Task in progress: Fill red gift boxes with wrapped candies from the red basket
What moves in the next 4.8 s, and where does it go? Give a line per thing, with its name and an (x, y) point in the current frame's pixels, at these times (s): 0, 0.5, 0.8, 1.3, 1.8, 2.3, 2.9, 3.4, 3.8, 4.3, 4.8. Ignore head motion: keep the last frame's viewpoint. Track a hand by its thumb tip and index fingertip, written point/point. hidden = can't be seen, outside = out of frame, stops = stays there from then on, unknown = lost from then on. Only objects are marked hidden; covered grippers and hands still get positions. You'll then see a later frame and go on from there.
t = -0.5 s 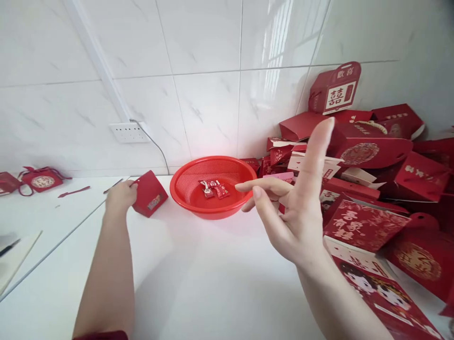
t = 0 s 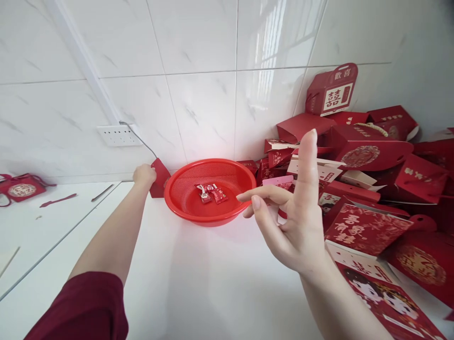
cartoon couple gift box: (379, 297) (379, 297) (379, 297) (370, 288) (268, 269) (240, 267) (229, 277) (220, 282) (206, 270) (213, 252) (219, 260)
bright red candy with green motif: (219, 195) (219, 195) (219, 195) (219, 195) (219, 195) (219, 195) (219, 195) (219, 195) (218, 195) (223, 182) (226, 198)
right hand: (256, 200)/(314, 134) (261, 196)/(292, 135) (283, 217)/(270, 179) (387, 285)/(388, 270) (289, 284)/(288, 248) (266, 251)/(251, 242) (252, 250)/(250, 256) (243, 107)/(243, 95) (207, 191)/(211, 190) (221, 194)/(224, 188) (221, 212)/(222, 206)

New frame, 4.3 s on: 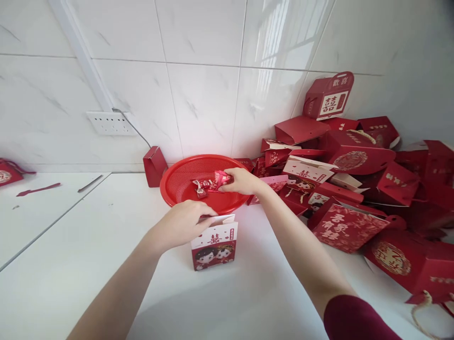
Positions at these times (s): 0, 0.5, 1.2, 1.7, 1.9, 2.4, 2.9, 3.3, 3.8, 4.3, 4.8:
cartoon couple gift box: (214, 245) (221, 252) (221, 252) (220, 243) (221, 244) (225, 257) (225, 260) (225, 261) (225, 242) (221, 242) (220, 241)
bright red candy with green motif: (222, 178) (227, 191) (234, 213) (250, 191) (250, 191) (233, 242) (233, 252) (222, 259) stops
dark red candy with white emblem: (201, 192) (201, 192) (201, 192) (201, 192) (201, 192) (201, 192) (201, 192) (201, 192) (201, 192) (203, 185) (207, 176)
left hand: (219, 218)/(213, 229) (225, 199)/(222, 203) (217, 217)/(228, 217) (217, 230)/(225, 228) (223, 252)/(227, 227) (232, 279)/(231, 236) (228, 287)/(233, 236) (228, 290)/(233, 241) (226, 263)/(231, 226) (222, 250)/(224, 223) (221, 232)/(220, 225)
right hand: (220, 190)/(222, 185) (224, 207)/(224, 201) (233, 213)/(219, 203) (247, 196)/(244, 190) (246, 199)/(246, 192) (236, 251)/(227, 243) (240, 255)/(233, 251) (243, 245)/(241, 259) (219, 186)/(214, 190) unknown

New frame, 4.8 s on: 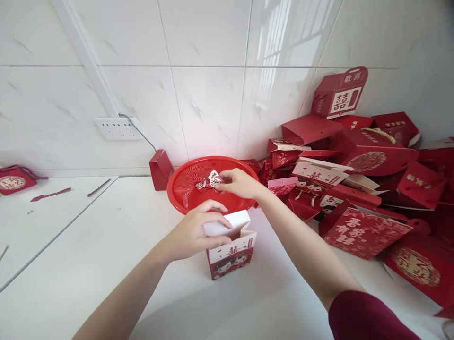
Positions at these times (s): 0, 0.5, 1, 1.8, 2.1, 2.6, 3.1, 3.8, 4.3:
cartoon couple gift box: (231, 248) (234, 253) (234, 253) (234, 253) (234, 253) (242, 256) (235, 250) (227, 249) (228, 254)
dark red candy with white emblem: (214, 179) (234, 205) (235, 216) (234, 215) (241, 212) (259, 203) (247, 216) (234, 246) (229, 251)
left hand: (232, 239)/(230, 231) (225, 201)/(225, 206) (227, 209)/(225, 210) (228, 218)/(229, 222) (220, 220)/(222, 222) (238, 282)/(247, 256) (233, 265)/(241, 244) (230, 265)/(233, 248) (229, 271)/(231, 253)
right hand: (215, 187)/(218, 190) (234, 216)/(234, 213) (232, 225)/(236, 219) (240, 206)/(249, 221) (248, 213)/(244, 209) (268, 209)/(263, 198) (260, 221)/(254, 213) (243, 235)/(241, 241) (244, 237)/(244, 242)

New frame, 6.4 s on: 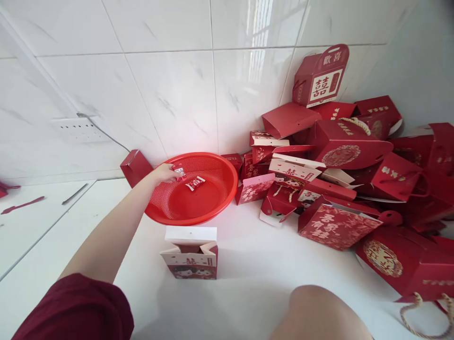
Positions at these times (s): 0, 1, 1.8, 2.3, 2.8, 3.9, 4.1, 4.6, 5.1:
cartoon couple gift box: (192, 256) (192, 256) (192, 256) (195, 273) (201, 257) (197, 247) (191, 258) (193, 262) (192, 261)
red candy with white character band: (179, 173) (193, 197) (210, 205) (209, 207) (210, 210) (205, 212) (205, 212) (204, 221) (203, 223)
left hand: (187, 176)/(184, 174) (192, 203)/(198, 208) (174, 227)/(186, 236) (179, 305)/(191, 269) (185, 254)/(189, 263) (184, 258)/(205, 242) (187, 272)/(204, 241) (185, 287)/(202, 248) (187, 270)/(199, 241)
right hand: outside (195, 208)/(204, 216) (212, 205)/(219, 198) (215, 211)/(215, 199) (216, 212)/(214, 203) (212, 216)/(213, 205) (211, 215)/(212, 203) (211, 223)/(217, 219) (210, 226)/(215, 222)

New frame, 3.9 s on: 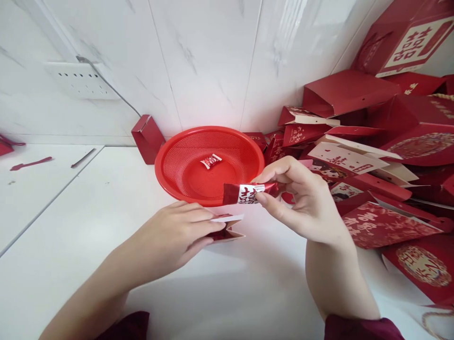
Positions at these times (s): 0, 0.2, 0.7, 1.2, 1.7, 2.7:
cartoon couple gift box: (223, 230) (216, 239) (216, 244) (216, 243) (212, 241) (211, 242)
red candy with white character band: (249, 194) (248, 193) (246, 204) (246, 207) (217, 235) hidden
left hand: (211, 240)/(237, 226) (213, 254)/(232, 224) (211, 269)/(229, 230) (212, 252)/(227, 223) (214, 249)/(225, 219) (208, 216)/(211, 225)
right hand: (257, 199)/(262, 185) (256, 197)/(259, 184) (253, 208)/(266, 204) (254, 211)/(265, 208) (227, 245)/(223, 249) (223, 217)/(226, 225)

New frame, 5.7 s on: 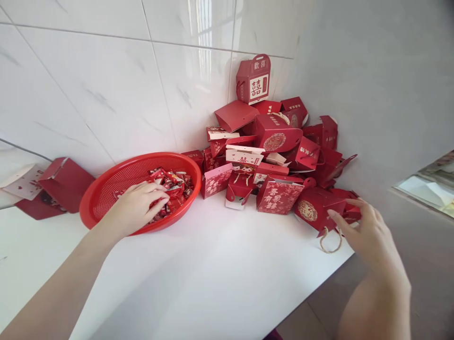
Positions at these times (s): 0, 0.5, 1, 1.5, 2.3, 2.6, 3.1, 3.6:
red gift box with gold rope handles: (321, 210) (323, 215) (226, 268) (191, 263) (193, 272) (197, 269) (199, 279) (201, 272)
left hand: (166, 203)/(168, 204) (193, 274)/(199, 275) outside/(216, 282) (174, 262)/(178, 263) (166, 289)/(172, 273) (177, 297)/(181, 263) (191, 308)/(186, 240) (190, 292)/(191, 241)
right hand: (332, 212)/(347, 199) (327, 222)/(358, 204) (230, 235)/(223, 245) (218, 239)/(213, 229) (207, 238)/(211, 243) (205, 247)/(201, 249) (222, 278)/(203, 258) (220, 271)/(204, 238)

